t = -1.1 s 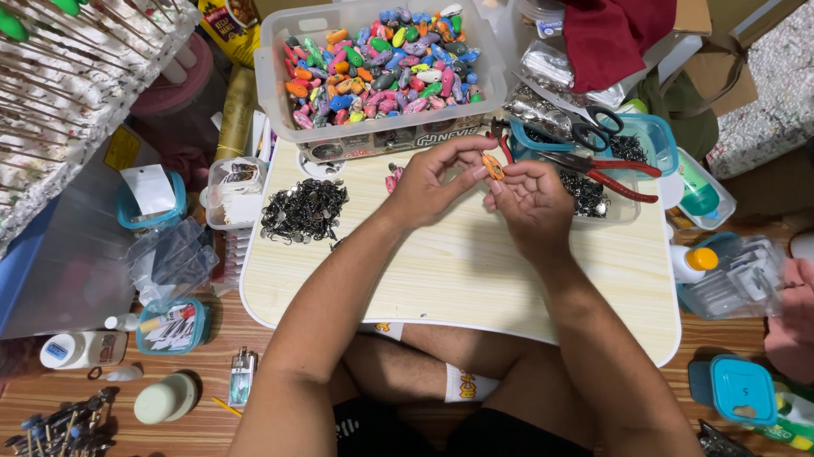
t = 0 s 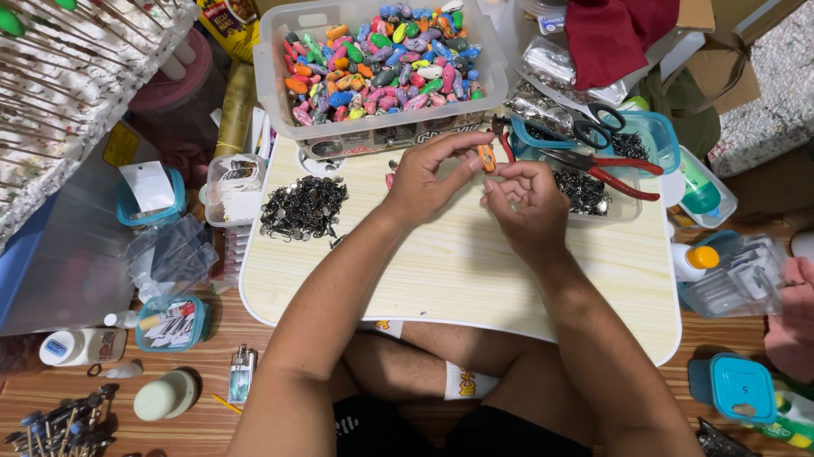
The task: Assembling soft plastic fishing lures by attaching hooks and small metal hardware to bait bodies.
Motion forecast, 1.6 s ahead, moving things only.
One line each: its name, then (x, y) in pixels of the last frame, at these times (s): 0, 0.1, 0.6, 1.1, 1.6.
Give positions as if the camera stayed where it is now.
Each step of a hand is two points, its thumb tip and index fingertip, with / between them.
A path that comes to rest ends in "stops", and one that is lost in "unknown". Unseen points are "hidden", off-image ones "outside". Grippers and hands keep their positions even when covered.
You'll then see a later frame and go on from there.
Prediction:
left hand: (482, 163)/(488, 139) (495, 188)/(487, 138) (493, 176)/(487, 135) (491, 172)/(483, 133) (484, 168)/(478, 130)
right hand: (491, 184)/(506, 172) (491, 183)/(506, 172) (492, 183)/(503, 171) (497, 183)/(505, 172) (508, 174)/(516, 169)

